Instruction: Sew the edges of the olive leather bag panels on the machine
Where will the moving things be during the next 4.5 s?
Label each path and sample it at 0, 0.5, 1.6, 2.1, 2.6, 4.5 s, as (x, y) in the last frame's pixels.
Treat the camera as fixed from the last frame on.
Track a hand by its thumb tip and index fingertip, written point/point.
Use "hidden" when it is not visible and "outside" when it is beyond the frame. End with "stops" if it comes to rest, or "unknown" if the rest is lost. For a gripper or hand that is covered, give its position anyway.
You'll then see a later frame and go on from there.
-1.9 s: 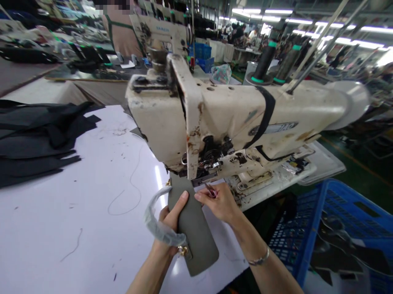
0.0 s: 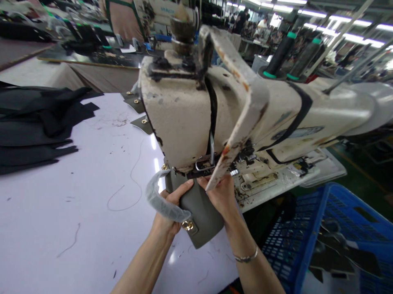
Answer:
olive leather bag panel with wrapped handle: (195, 207) (192, 205) (172, 190) (173, 188) (174, 193) (182, 191)
pink thread snips: (217, 183) (216, 182) (214, 182) (211, 181) (206, 188) (209, 188)
right hand: (199, 178)/(205, 191) (199, 178)/(205, 191) (194, 179)/(193, 188) (193, 180)/(194, 188) (186, 185)/(187, 194) (192, 186)/(193, 196)

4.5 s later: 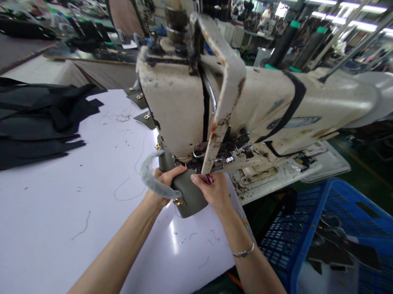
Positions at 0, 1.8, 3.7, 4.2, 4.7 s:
olive leather bag panel with wrapped handle: (182, 181) (179, 174) (179, 171) (176, 171) (173, 169)
pink thread snips: (208, 179) (219, 173) (206, 183) (202, 185) (199, 183)
right hand: (191, 177)/(193, 186) (205, 175)/(212, 183) (188, 177)/(189, 188) (189, 174)/(189, 191) (187, 170)/(187, 186)

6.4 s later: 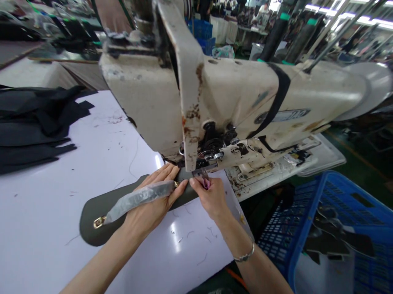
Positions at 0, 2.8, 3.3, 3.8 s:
olive leather bag panel with wrapped handle: (136, 204) (135, 200) (173, 225) (199, 214)
pink thread snips: (206, 181) (194, 178) (201, 177) (204, 174)
right hand: (193, 179)/(196, 195) (182, 168)/(177, 179) (184, 172)/(184, 183) (187, 171)/(186, 175)

